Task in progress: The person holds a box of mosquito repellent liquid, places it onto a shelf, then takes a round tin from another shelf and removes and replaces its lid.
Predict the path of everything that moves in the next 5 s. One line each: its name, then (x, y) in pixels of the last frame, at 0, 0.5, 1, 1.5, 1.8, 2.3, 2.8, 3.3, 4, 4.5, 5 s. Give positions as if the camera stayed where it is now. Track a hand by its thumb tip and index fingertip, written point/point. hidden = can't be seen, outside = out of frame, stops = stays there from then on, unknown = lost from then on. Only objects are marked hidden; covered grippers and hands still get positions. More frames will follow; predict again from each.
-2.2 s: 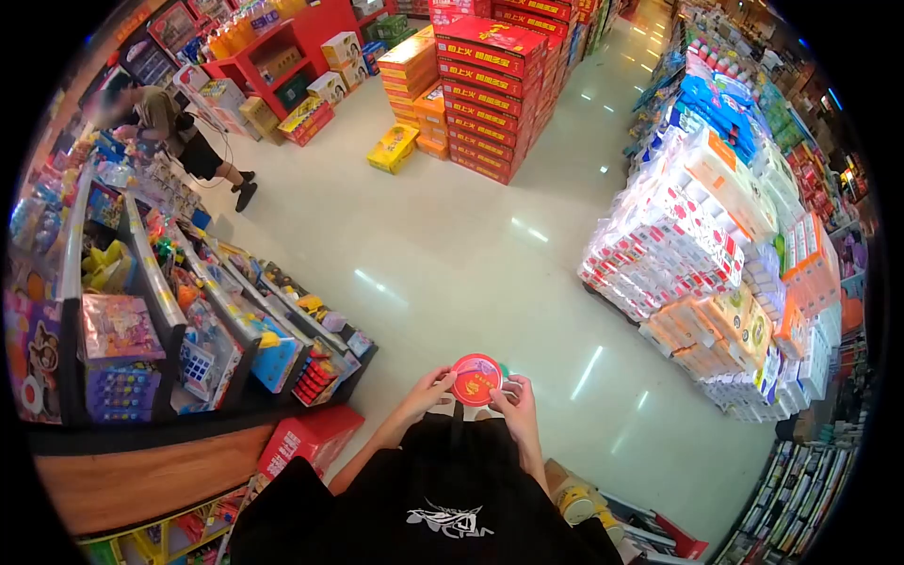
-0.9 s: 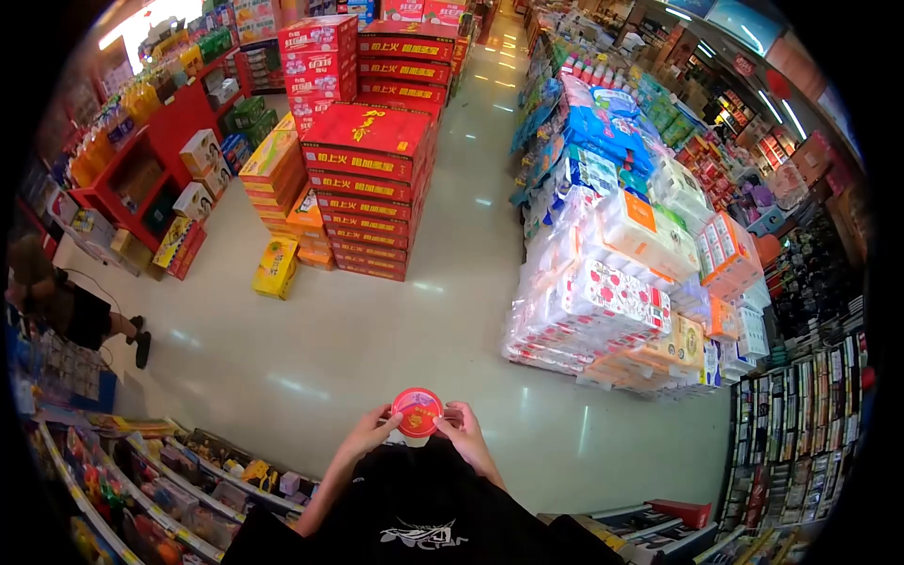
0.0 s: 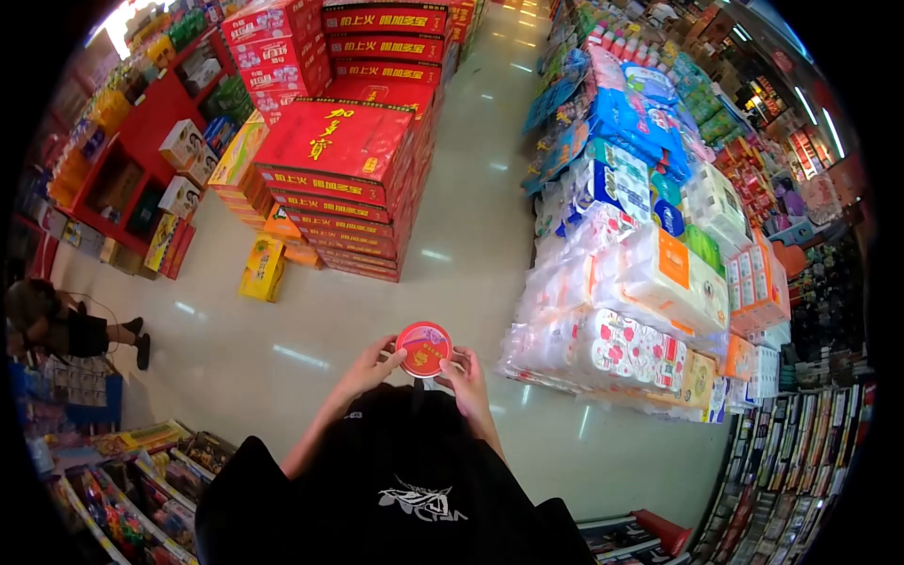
round red tin with printed lid: (424, 349) (398, 247) (372, 155) (379, 128) (388, 116) (392, 108) stops
left hand: (406, 352)/(401, 338) (385, 255)/(376, 247) (363, 165)/(348, 149) (373, 133)/(351, 132) (381, 122)/(361, 121) (378, 116)/(364, 112) (378, 118)/(365, 112) (376, 118)/(366, 111) (378, 113)/(367, 108) stops
right hand: (445, 361)/(452, 348) (419, 250)/(426, 242) (379, 164)/(396, 155) (389, 138)/(403, 121) (397, 124)/(410, 113) (400, 116)/(413, 108) (401, 114)/(413, 101) (394, 124)/(412, 98) stops

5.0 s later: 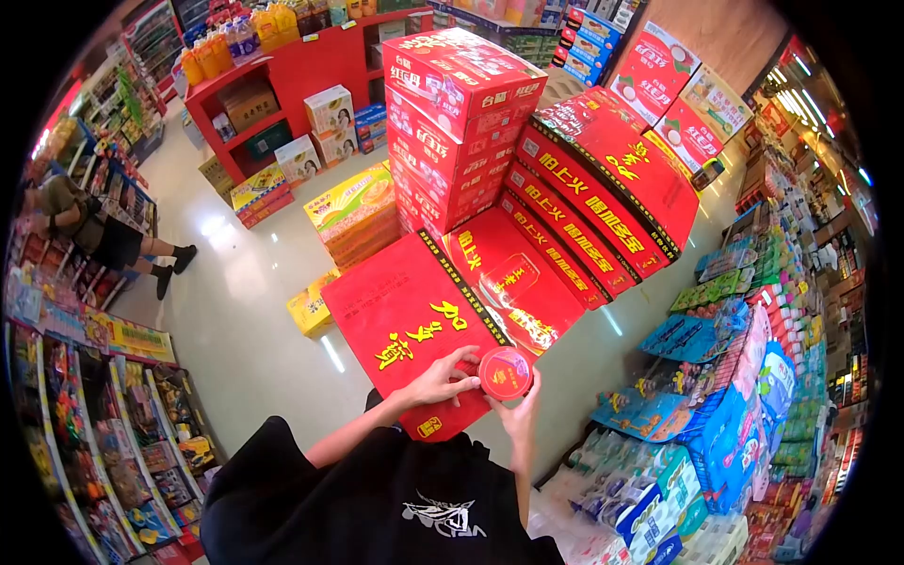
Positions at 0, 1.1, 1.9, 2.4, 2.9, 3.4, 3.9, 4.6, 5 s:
left hand: (480, 380)/(478, 349) (478, 379)/(476, 349) (476, 376)/(477, 350) (478, 378)/(477, 349) (478, 379)/(478, 350) (478, 378)/(478, 349) (477, 379)/(477, 349) (428, 383)/(422, 356) (425, 395)/(429, 365)
right hand: (485, 397)/(531, 366) (483, 398)/(532, 369) (485, 397)/(539, 367) (486, 396)/(539, 367) (486, 397)/(539, 366) (487, 397)/(539, 366) (487, 399)/(539, 367) (468, 439)/(540, 403) (441, 452)/(471, 419)

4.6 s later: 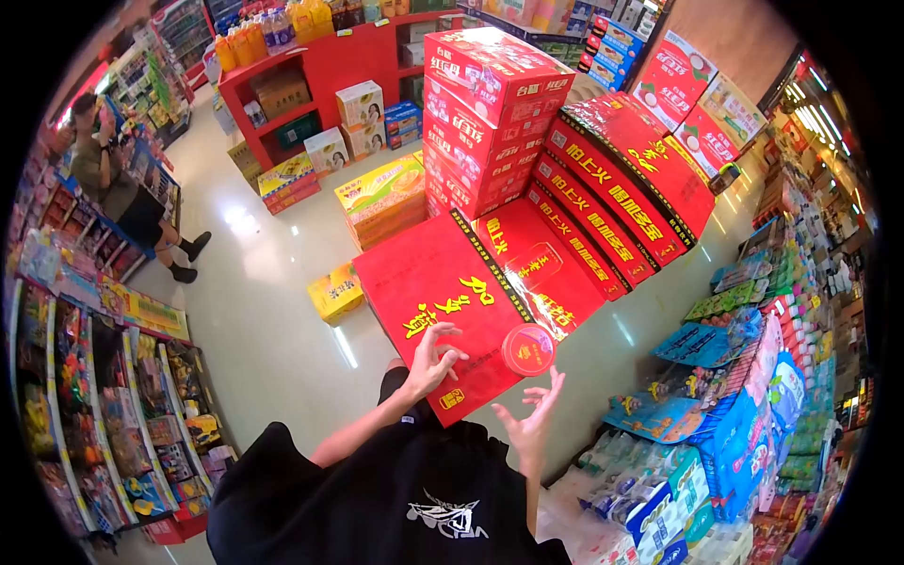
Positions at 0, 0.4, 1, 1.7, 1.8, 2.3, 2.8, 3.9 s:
left hand: (456, 348)/(451, 323) (453, 358)/(457, 333) (420, 416)/(423, 378) (351, 466)/(368, 457) (330, 472)/(344, 470) (323, 502)/(338, 506) outside outside
right hand: (493, 406)/(565, 372) (464, 421)/(495, 390) (425, 437)/(443, 423) (361, 499)/(383, 498) (349, 507)/(370, 507) (349, 528)/(367, 526) outside outside

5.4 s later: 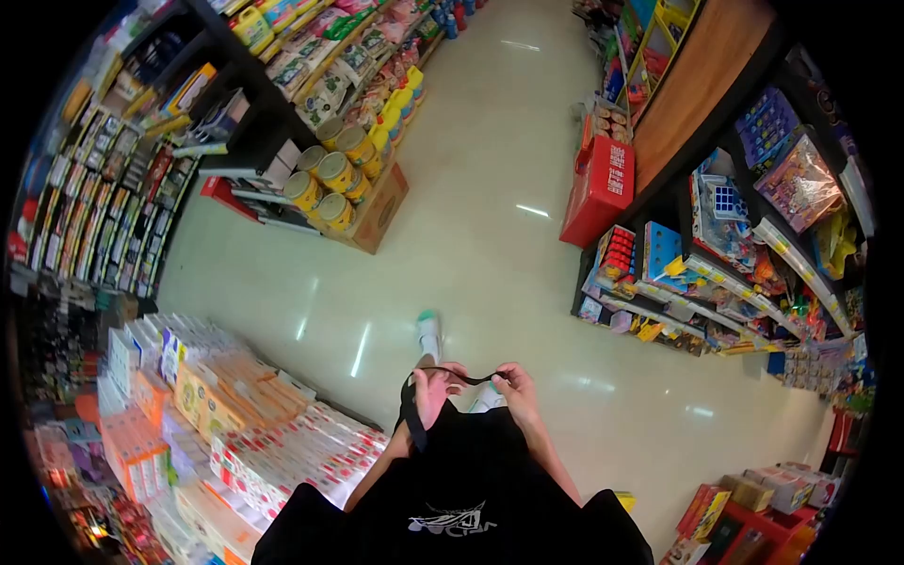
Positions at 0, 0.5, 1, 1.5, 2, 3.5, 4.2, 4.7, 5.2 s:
left hand: (411, 366)/(461, 371) (392, 238)/(416, 265) (398, 189)/(403, 181) (444, 151)/(464, 141) (474, 118)/(489, 117) (547, 29)/(548, 33) (611, 39)/(612, 44) (649, 49)/(647, 61) (657, 55)/(653, 67)
right hand: (492, 379)/(496, 371) (442, 262)/(447, 258) (455, 210)/(464, 216) (492, 133)/(507, 138) (512, 124)/(519, 128) (563, 50)/(571, 57) (635, 66)/(639, 72) (648, 75)/(654, 86) (653, 69)/(658, 81)

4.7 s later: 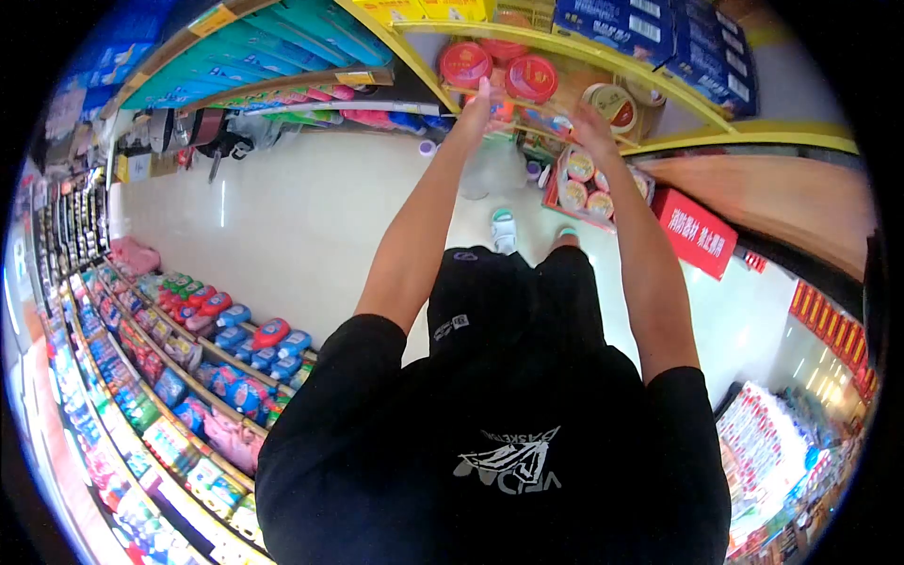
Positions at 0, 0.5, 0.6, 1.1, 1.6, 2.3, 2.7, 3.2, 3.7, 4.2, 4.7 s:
round red tin base with pink contents: (530, 83) (530, 82) (530, 81) (530, 82) (609, 227) (698, 416) (700, 472) (710, 490) (724, 499) (712, 516) (701, 528)
round red tin lid with gold logo: (531, 76) (534, 76) (535, 76) (537, 77) (618, 226) (707, 424) (705, 481) (709, 501) (724, 509) (711, 524) (699, 535)
left hand: (483, 77)/(502, 90) (501, 61)/(512, 78) (500, 60)/(513, 78) (495, 64)/(513, 79) (570, 219)/(578, 216) (703, 409)/(693, 381) (712, 456)/(703, 443) (722, 475)/(703, 474) (736, 486)/(717, 488) (723, 505)/(704, 508) (710, 528)/(697, 521)
right hand: (564, 113)/(573, 102) (538, 88)/(550, 81) (537, 88)/(548, 79) (544, 89)/(556, 77) (640, 241)/(644, 215) (711, 441)/(722, 411) (699, 491)/(720, 472) (693, 501)/(720, 501) (711, 508)/(732, 509) (696, 527)/(721, 521) (687, 547)/(711, 543)

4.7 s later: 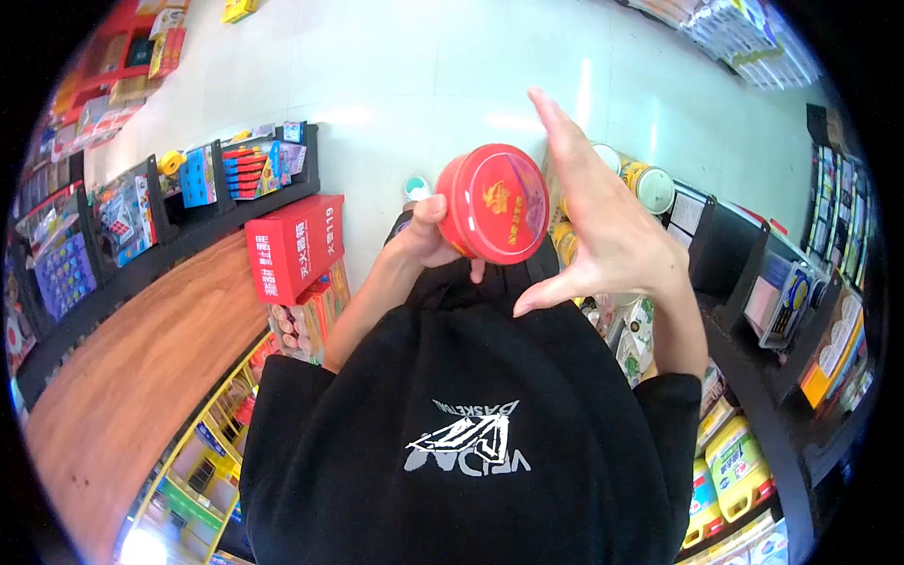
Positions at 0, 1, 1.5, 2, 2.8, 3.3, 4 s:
round red tin base with pink contents: (475, 206) (382, 294) (383, 237) (352, 60) outside outside hidden
round red tin lid with gold logo: (503, 202) (385, 299) (358, 241) outside hidden hidden hidden
left hand: (433, 198)/(511, 171) (346, 311)/(421, 255) (344, 237)/(417, 221) (271, 82)/(361, 27) outside outside unknown
right hand: (520, 290)/(528, 108) (398, 348)/(370, 225) (379, 293)/(331, 175) (391, 45)/outside unknown

